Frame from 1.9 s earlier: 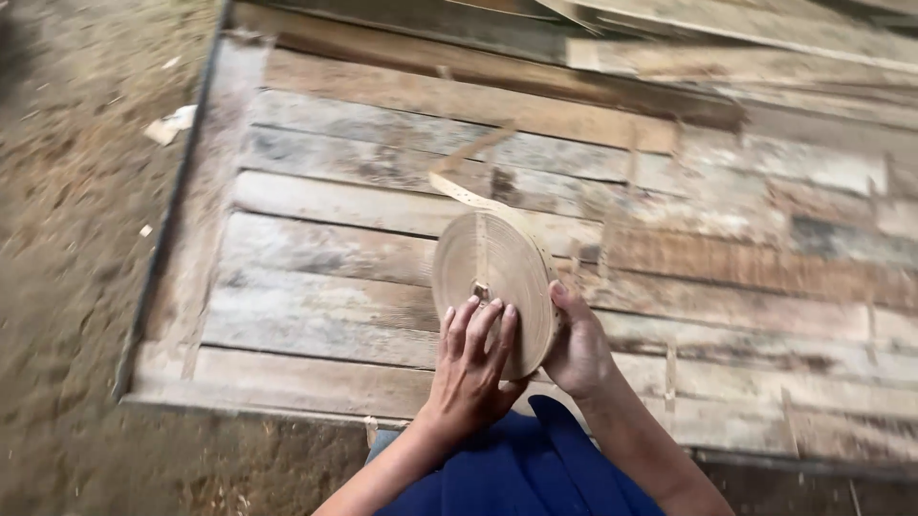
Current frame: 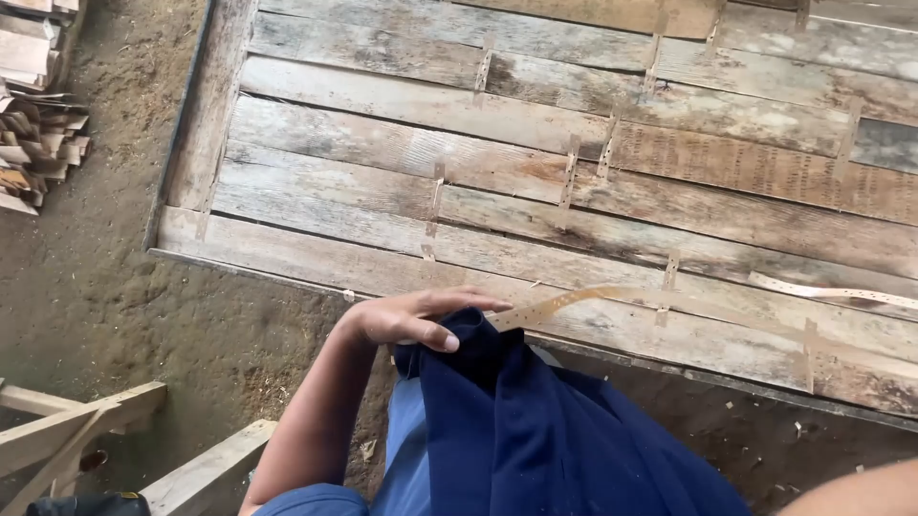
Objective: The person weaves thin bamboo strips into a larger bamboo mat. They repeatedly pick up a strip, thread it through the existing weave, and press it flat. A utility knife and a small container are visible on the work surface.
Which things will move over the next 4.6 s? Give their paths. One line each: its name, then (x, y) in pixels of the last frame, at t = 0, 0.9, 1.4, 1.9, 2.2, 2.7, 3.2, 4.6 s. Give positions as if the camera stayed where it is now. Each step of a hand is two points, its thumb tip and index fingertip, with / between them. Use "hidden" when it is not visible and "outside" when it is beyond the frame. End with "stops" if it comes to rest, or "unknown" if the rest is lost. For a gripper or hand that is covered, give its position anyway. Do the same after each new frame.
roll of brown paper tape: (462, 318) (458, 270) (456, 262) (451, 254) (444, 251) (439, 261) (474, 247) hidden
long perforated paper tape strip: (631, 295) (763, 299) (837, 305) (833, 311) (818, 308) (803, 312) (810, 299) outside
left hand: (456, 347)/(505, 308) (467, 274)/(517, 261) (478, 267)/(520, 261) (475, 259)/(510, 256) (463, 261)/(503, 255) (459, 271)/(494, 267) (453, 256)/(482, 244) (816, 443)/(845, 442)

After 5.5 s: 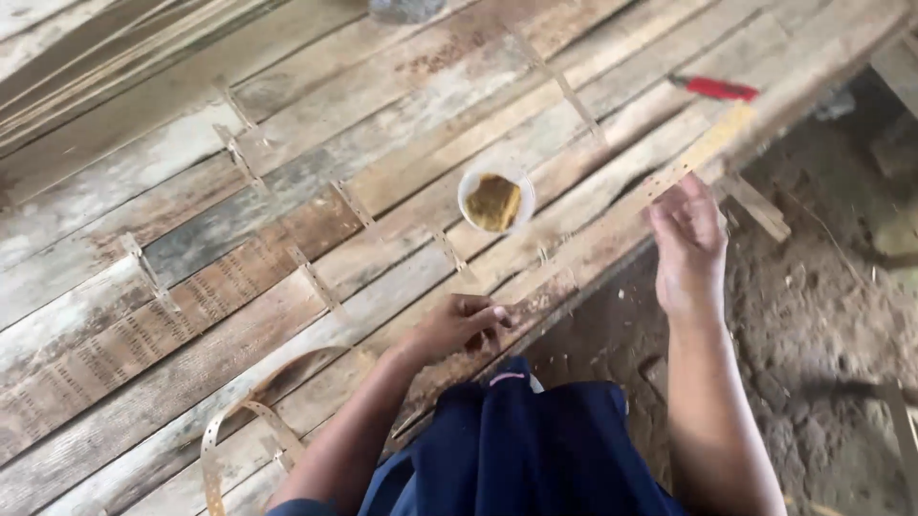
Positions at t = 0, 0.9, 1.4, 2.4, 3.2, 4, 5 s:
long perforated paper tape strip: (337, 358) (335, 426) (350, 410) (789, 216) (849, 192) (755, 97) (792, 69)
red utility knife: (714, 87) (714, 87) (714, 87) (714, 87) (727, 94) (590, 103) (590, 103)
left hand: (506, 313)/(506, 327) (482, 219)/(496, 232) (475, 205)/(526, 201) (704, 256)/(709, 255) (734, 97)/(733, 82) (725, 127)/(720, 86) (732, 125)/(722, 85)
right hand: (663, 215)/(683, 181) (501, 242)/(477, 210) (498, 246)/(476, 205) (912, 112)/(904, 112) outside (748, 110)/(753, 107) (797, 77)/(790, 86)

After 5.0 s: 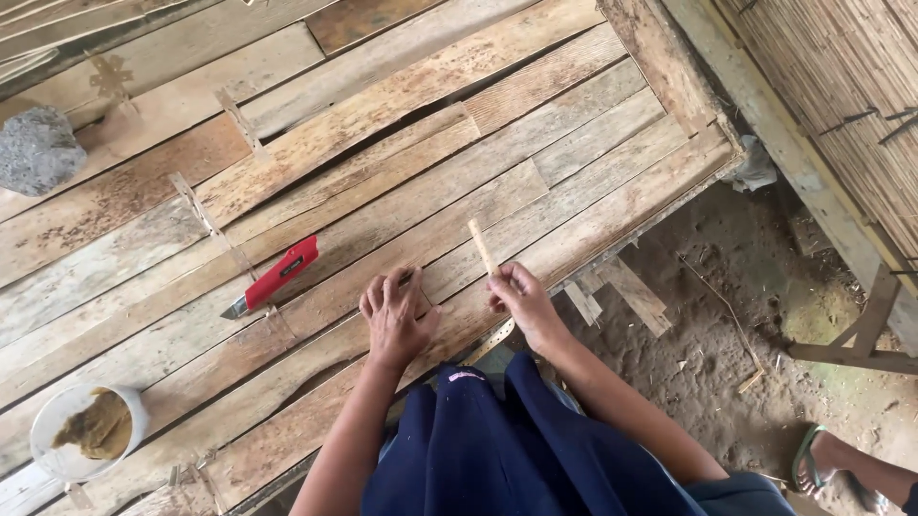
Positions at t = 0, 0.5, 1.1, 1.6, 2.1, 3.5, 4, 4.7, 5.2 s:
long perforated paper tape strip: (491, 265) (437, 289) (436, 311) (440, 317) (437, 321) outside outside outside outside
left hand: (436, 315)/(419, 271) (403, 312)/(386, 277) (409, 314)/(415, 269) (409, 311)/(415, 266) (419, 289)/(414, 267) (445, 324)/(414, 273) (444, 328)/(400, 271) (444, 326)/(399, 268) (431, 308)/(382, 268)
right hand: (491, 278)/(491, 282) (443, 298)/(444, 304) (429, 299)/(431, 305) (423, 306)/(426, 310) (433, 320)/(437, 333) (433, 338)/(441, 349) (428, 294)/(447, 256) (415, 279)/(431, 235) (423, 302)/(421, 280)

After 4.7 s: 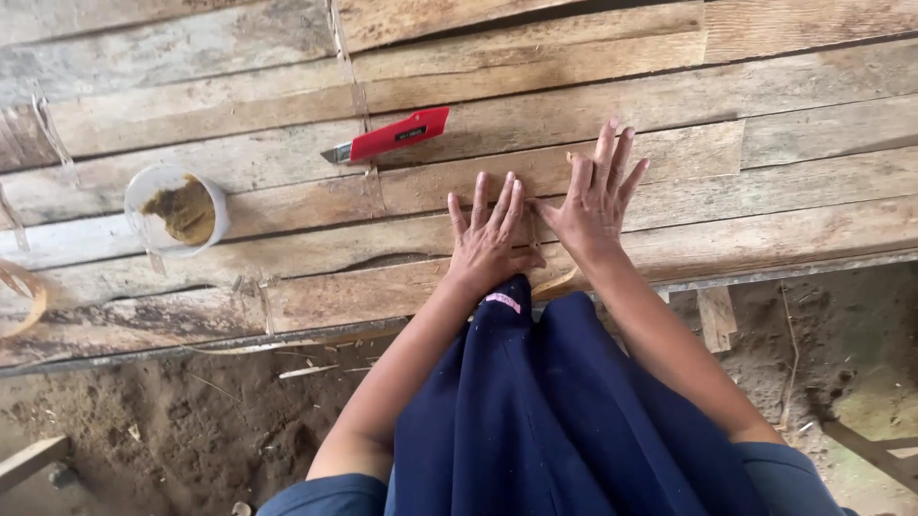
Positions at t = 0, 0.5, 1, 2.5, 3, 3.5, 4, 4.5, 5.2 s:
long perforated paper tape strip: (244, 348) (190, 385) (105, 446) outside outside (250, 420) (382, 336) (681, 249) (541, 233)
left hand: (537, 271)/(520, 188) (548, 259)/(515, 189) (444, 343)/(471, 327) outside/(15, 310) outside (428, 363)/(447, 329) (592, 256)/(592, 249) (696, 193)/(723, 134) (714, 180)/(728, 125)
right hand: (528, 206)/(573, 165) (543, 248)/(552, 222) (483, 258)/(494, 257) (191, 271)/(163, 237) (4, 351)/(19, 336) (467, 156)/(483, 113) outside (861, 199)/(862, 200) (796, 147)/(797, 149)

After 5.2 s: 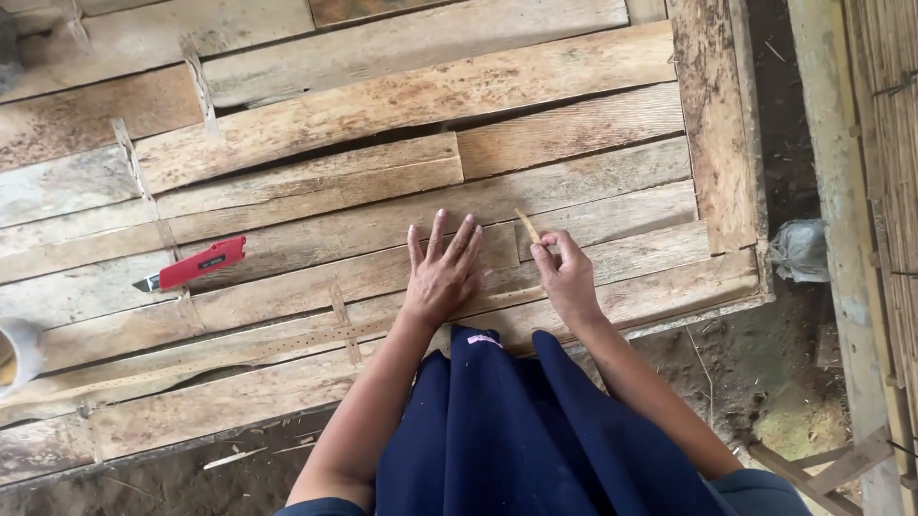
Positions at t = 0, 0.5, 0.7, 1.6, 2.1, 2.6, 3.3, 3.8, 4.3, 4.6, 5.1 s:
long perforated paper tape strip: (308, 348) (295, 342) (296, 347) (295, 349) (292, 355) (265, 349) (267, 336) (275, 331) (275, 326) stops
left hand: (485, 275)/(481, 231) (490, 273)/(482, 229) (489, 273)/(483, 229) (490, 273)/(482, 229) (489, 273)/(482, 228) (485, 274)/(494, 225) (479, 266)/(523, 216) (486, 263)/(522, 221) (525, 240)/(524, 217) (527, 256)/(524, 216) (528, 284)/(526, 217)
right hand: (531, 248)/(537, 249) (532, 270)/(544, 264) (532, 271)/(539, 266) (534, 279)/(542, 267) (533, 278)/(543, 269) (522, 237)/(527, 241) (518, 242)/(523, 245) (521, 264)/(521, 277) (515, 269)/(515, 282) (519, 272)/(515, 285) (520, 289)/(519, 301)

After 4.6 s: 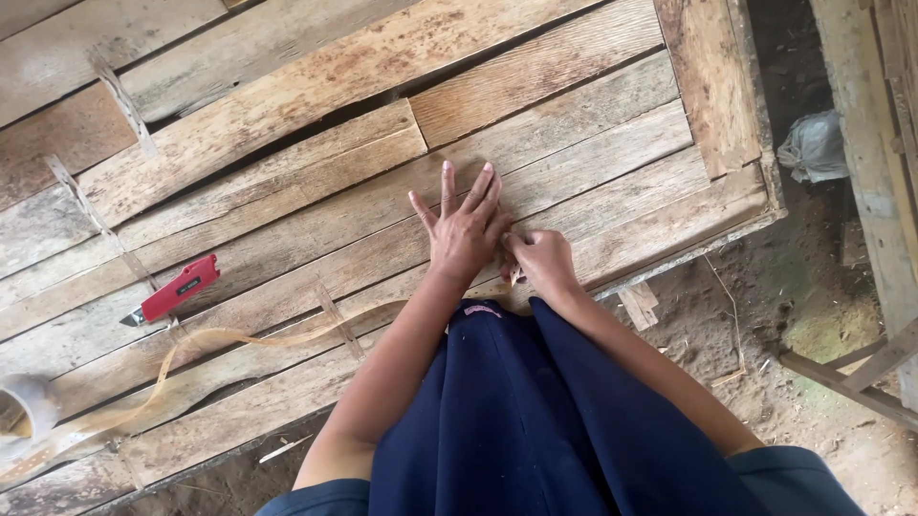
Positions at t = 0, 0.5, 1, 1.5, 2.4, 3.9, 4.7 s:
long perforated paper tape strip: (265, 340) (258, 338) (257, 340) (276, 360) (270, 378) (79, 499) outside
small plastic tub with sponge: (19, 411) (19, 411) (19, 411) (19, 411) (19, 411) (19, 411) (250, 297)
left hand: (510, 220)/(499, 179) (516, 250)/(500, 179) (514, 250)/(500, 180) (506, 250)/(490, 172) (512, 259)/(478, 172) outside (193, 317)/(158, 297)
right hand: (504, 239)/(502, 253) (508, 257)/(509, 269) (505, 255)/(511, 267) (507, 230)/(526, 217) (500, 228)/(534, 183) (244, 454)/(285, 390) (88, 423)/(16, 388)

